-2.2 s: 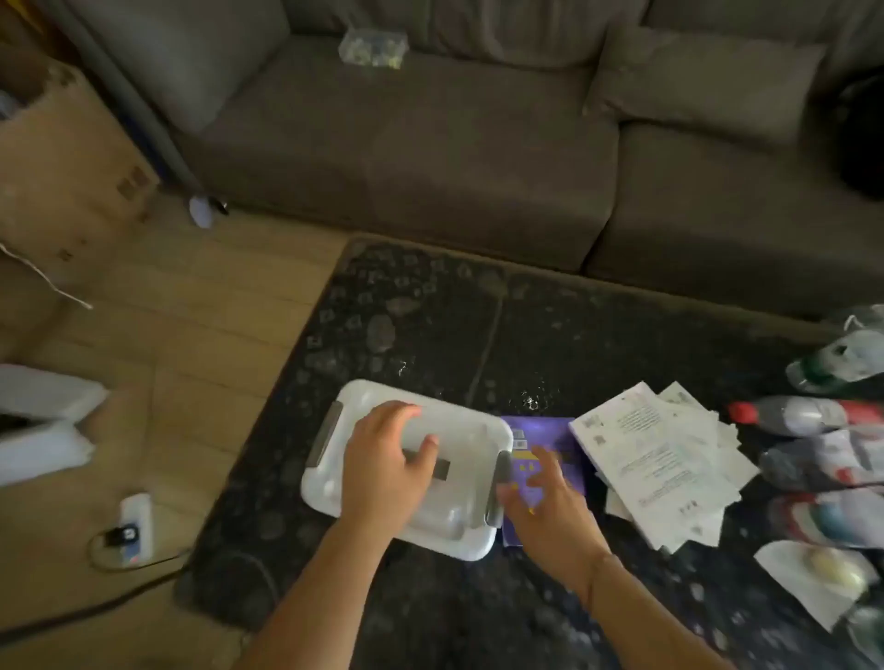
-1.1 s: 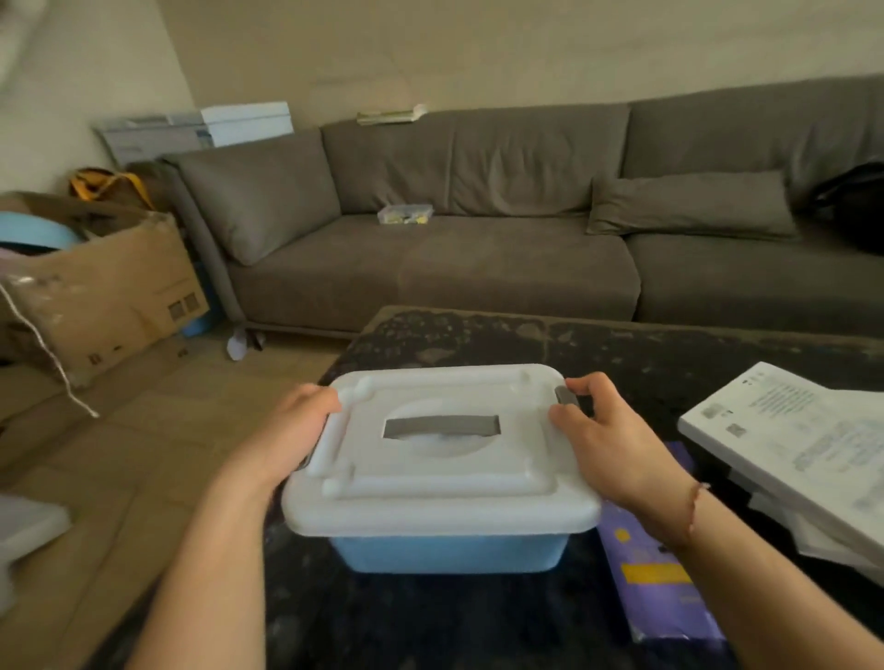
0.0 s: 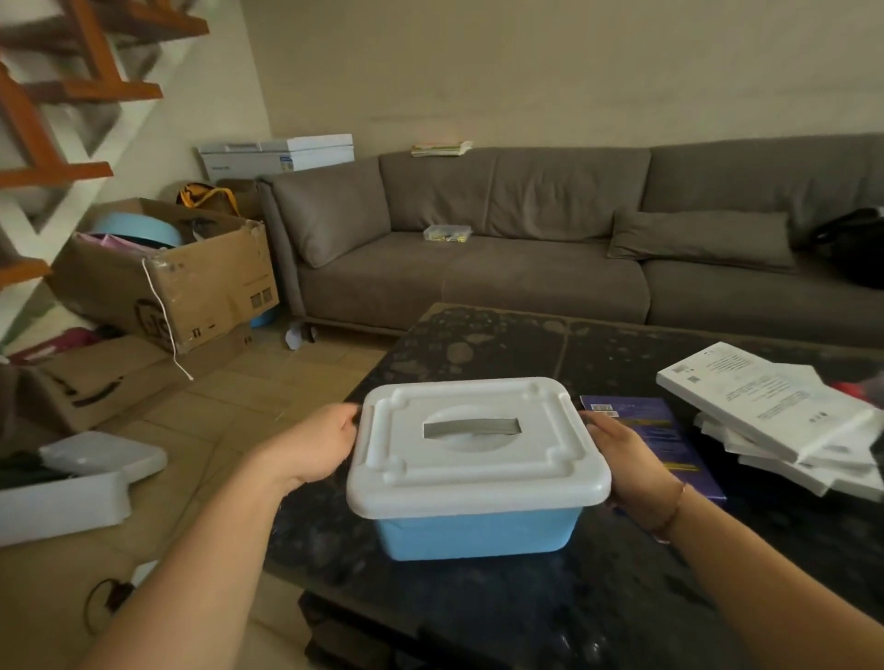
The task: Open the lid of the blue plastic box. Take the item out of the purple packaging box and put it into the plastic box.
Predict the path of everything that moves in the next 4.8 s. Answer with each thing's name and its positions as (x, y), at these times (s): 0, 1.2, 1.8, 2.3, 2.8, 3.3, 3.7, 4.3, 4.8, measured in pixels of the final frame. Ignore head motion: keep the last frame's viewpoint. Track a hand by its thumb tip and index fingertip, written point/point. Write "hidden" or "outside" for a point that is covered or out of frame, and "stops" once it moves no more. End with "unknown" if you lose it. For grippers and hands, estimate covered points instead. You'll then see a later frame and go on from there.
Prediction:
white plastic lid with grey handle: (474, 442) (455, 270) (562, 387) stops
blue plastic box: (477, 531) (477, 531) (477, 531) (442, 450) (450, 432) stops
purple packaging box: (649, 442) (649, 442) (649, 442) (649, 442) (645, 448) (637, 533) (659, 589) (648, 521) (644, 556)
left hand: (363, 423)/(365, 447) (363, 260)/(358, 248) (371, 374)/(381, 370) (398, 492)/(398, 408) (529, 486)/(526, 400) (664, 663)/(595, 507) outside/(642, 528) (658, 480)/(645, 453) (662, 513)/(664, 490)
right hand: (570, 430)/(553, 426) (552, 265)/(541, 288) (551, 373)/(543, 378) (521, 408)/(543, 382) (631, 514)/(650, 464) (632, 573)/(629, 535) (668, 521)/(704, 515) (704, 598)/(686, 578) (666, 478)/(672, 446)

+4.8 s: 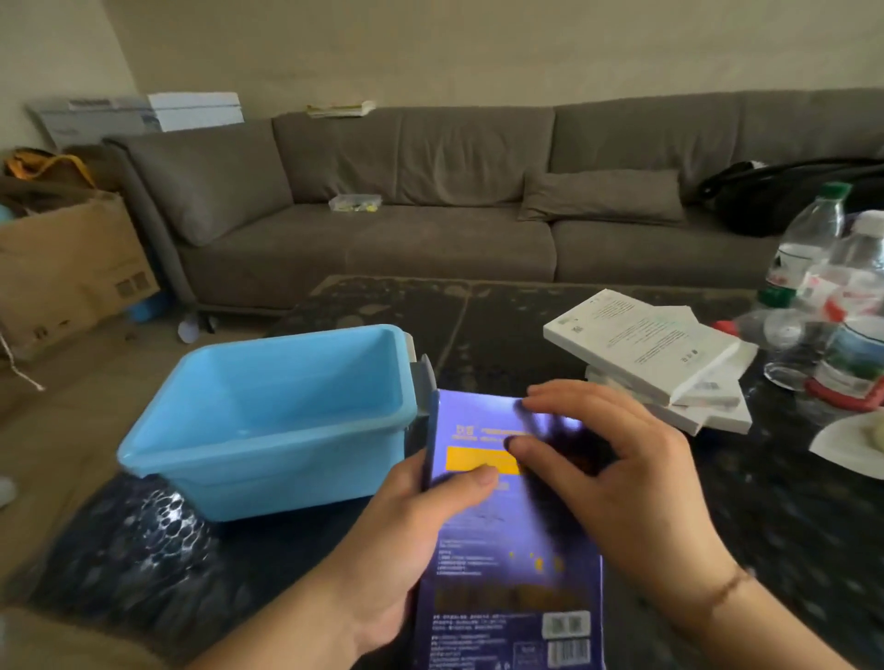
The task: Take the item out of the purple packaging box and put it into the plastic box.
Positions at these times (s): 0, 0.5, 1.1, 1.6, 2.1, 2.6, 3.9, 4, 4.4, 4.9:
purple packaging box: (511, 532) (499, 550) (483, 574) (471, 579) (475, 560) (477, 461) (511, 461) (514, 463) (555, 451) (500, 478)
left hand: (508, 485)/(518, 456) (488, 502)/(507, 484) (486, 524)/(507, 515) (476, 551)/(491, 522) (462, 521)/(477, 478) (449, 464)/(451, 402) (466, 503)/(496, 438) (473, 502)/(501, 434) (487, 485)/(541, 425) (411, 552)/(447, 513)
right hand: (512, 443)/(521, 404) (531, 430)/(528, 428) (553, 468)/(548, 458) (548, 400)/(531, 427) (536, 436)/(528, 423) (555, 388)/(561, 365) (594, 461)/(553, 459) (576, 474)/(539, 466) (616, 480)/(597, 465) (512, 588)/(511, 570)

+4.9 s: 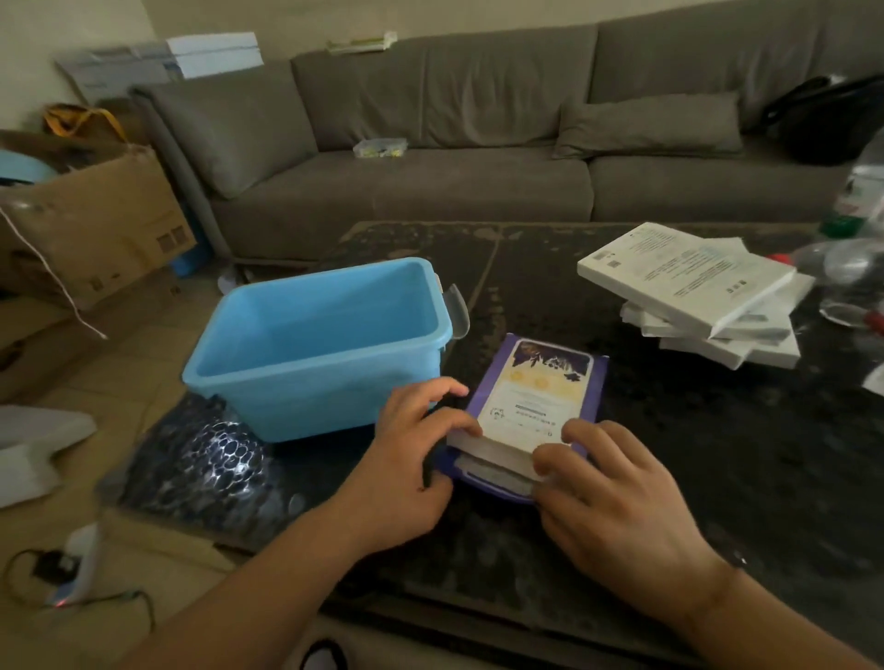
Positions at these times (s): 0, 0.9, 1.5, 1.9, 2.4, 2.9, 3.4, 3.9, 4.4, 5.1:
purple packaging box: (529, 412) (527, 409) (518, 440) (518, 440) (518, 440) (518, 440) (526, 417) (533, 396) (533, 404) (522, 405)
purple and white sachet: (495, 477) (336, 530) (360, 305) (339, 333) (325, 363) (306, 356) stops
purple and white sachet: hidden hidden hidden hidden hidden hidden hidden hidden (524, 466) (336, 445)
left hand: (444, 470)/(478, 435) (254, 527)/(297, 523) (212, 335)/(212, 330) (246, 352)/(199, 312) (242, 348)/(196, 308) (256, 343)/(252, 323) (456, 509)/(475, 476) (484, 462)/(496, 442) (490, 461)/(506, 460) (219, 423)/(261, 426)
right hand: (540, 503)/(539, 488) (442, 506)/(441, 501) (438, 301)/(437, 263) (357, 319)/(359, 304) (363, 355)/(390, 361) (366, 283)/(357, 267) (509, 531)/(522, 495) (541, 409)/(543, 446) (553, 417)/(550, 446) (468, 487)/(481, 469)

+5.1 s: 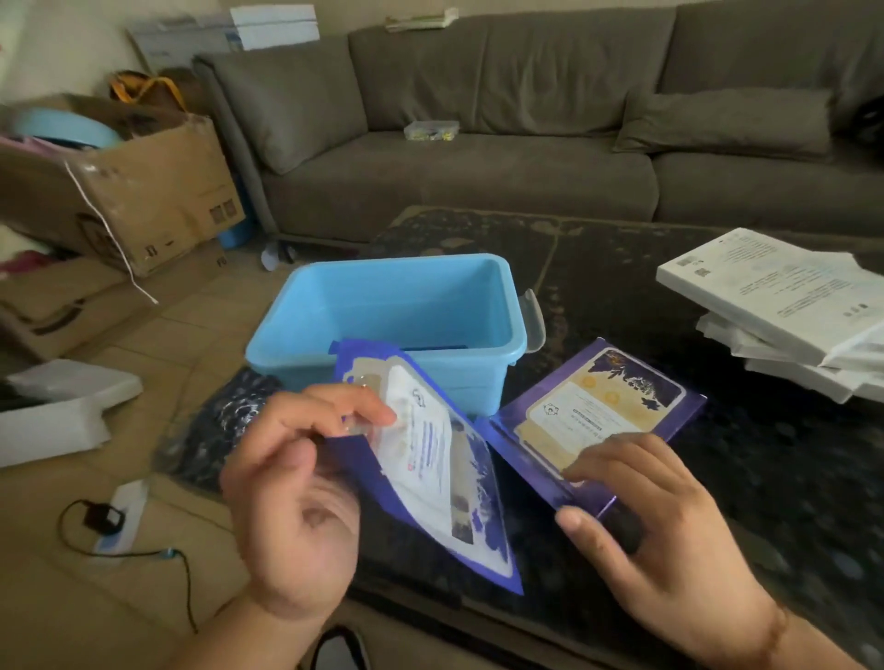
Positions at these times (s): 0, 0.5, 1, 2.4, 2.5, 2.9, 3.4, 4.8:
purple packaging box: (594, 419) (580, 432) (580, 432) (580, 432) (580, 432) (580, 432) (599, 418) (610, 408)
purple and white sachet: (428, 456) (495, 384) (424, 247) (379, 352) (368, 349) stops
left hand: (316, 424)/(352, 428) (374, 390)/(353, 375) (298, 339)/(277, 295) (264, 321)/(247, 281) (287, 328)/(273, 292) (441, 487)/(453, 510) (530, 517)/(565, 482) (512, 489)/(520, 495)
right hand: (553, 510)/(557, 487) (581, 407)/(568, 369) (465, 242)/(468, 221) (424, 330)/(439, 334) (412, 290)/(412, 278) (538, 592)/(576, 442) (608, 462)/(610, 483) (643, 447)/(632, 462)

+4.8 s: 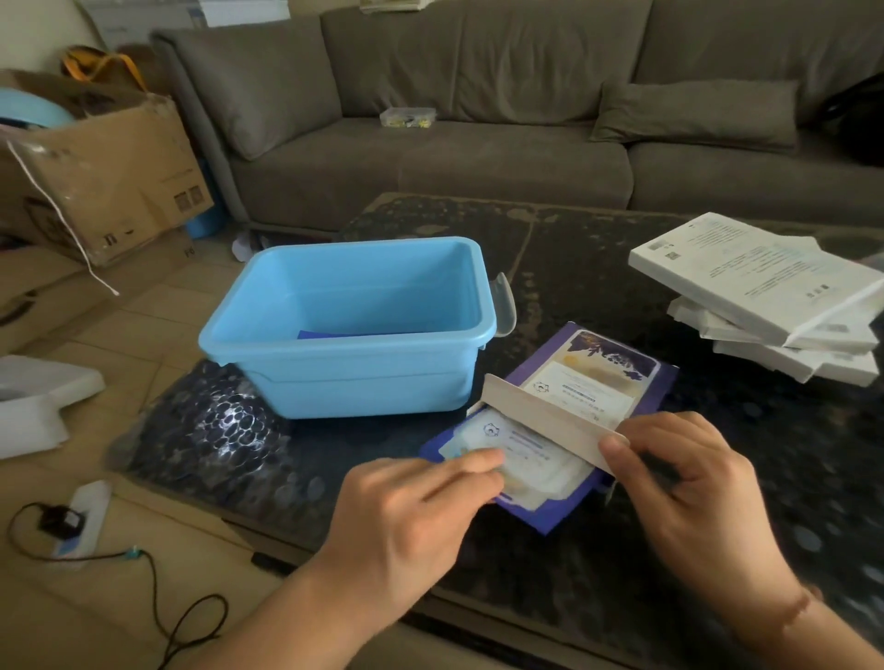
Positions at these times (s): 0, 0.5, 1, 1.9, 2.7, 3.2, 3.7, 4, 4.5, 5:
purple packaging box: (581, 392) (574, 398) (560, 412) (560, 412) (560, 412) (560, 412) (583, 373) (592, 369) (596, 382) (573, 396)
purple and white sachet: (514, 463) (384, 471) (396, 401) (357, 322) (361, 335) stops
purple and white sachet: hidden hidden hidden hidden hidden hidden hidden hidden (527, 458) (391, 405)
left hand: (481, 475)/(489, 481) (340, 460)/(333, 450) (210, 354)/(284, 343) (211, 257)/(225, 246) (184, 230)/(192, 214) (483, 486)/(462, 485) (552, 427)/(576, 385) (568, 421)/(592, 389) (499, 461)/(498, 473) (261, 401)/(346, 451)
right hand: (612, 429)/(602, 445) (528, 500)/(540, 469) (508, 456)/(502, 404) (387, 306)/(388, 298) (389, 296)/(408, 310) (512, 542)/(540, 456) (617, 377)/(606, 405) (645, 358)/(630, 387) (609, 428)/(598, 437) (537, 408)/(511, 408)

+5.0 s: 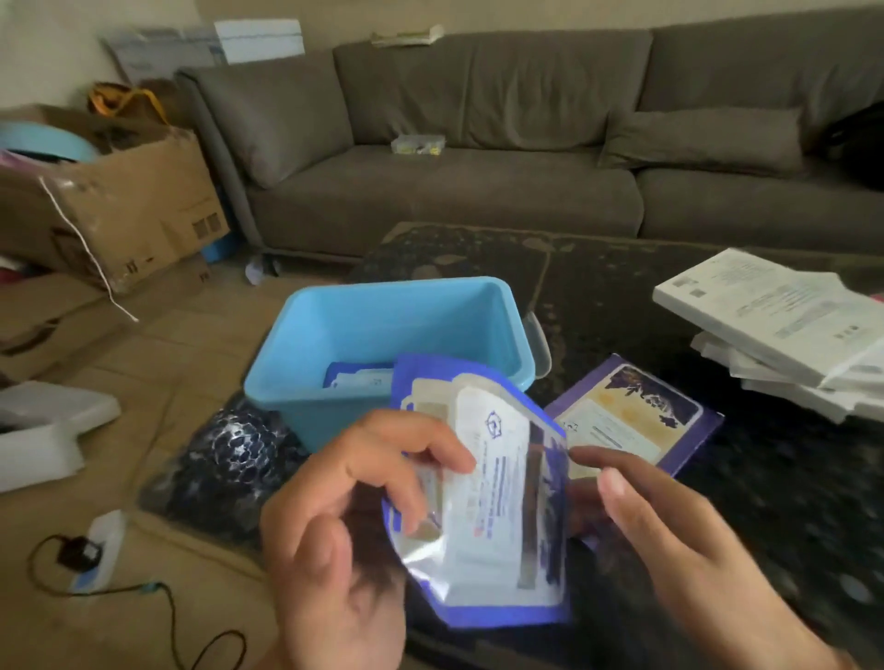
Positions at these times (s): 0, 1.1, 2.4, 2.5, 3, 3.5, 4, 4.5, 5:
purple packaging box: (633, 421) (633, 421) (616, 435) (625, 435) (640, 442) (637, 456) (576, 493) stops
purple and white sachet: (479, 486) (395, 364) (401, 372) (401, 372) (401, 372) (401, 372) (401, 372) (401, 372) hidden
purple and white sachet: hidden hidden hidden hidden hidden (537, 569) (461, 509) (521, 410) (397, 341)
left hand: (378, 499)/(430, 527) (255, 298)/(258, 282) (564, 600)/(577, 566) (580, 569)/(608, 504) (631, 500)/(640, 492) (480, 553)/(506, 555) (342, 530)/(388, 541) (411, 426)/(381, 390) (219, 298)/(221, 279)
right hand: (595, 467)/(558, 458) (428, 351)/(423, 349) (589, 508)/(590, 501) (627, 467)/(620, 479) (695, 444)/(668, 446) (613, 523)/(608, 526) (532, 511)/(509, 491) (627, 408)/(591, 407) (433, 305)/(434, 308)

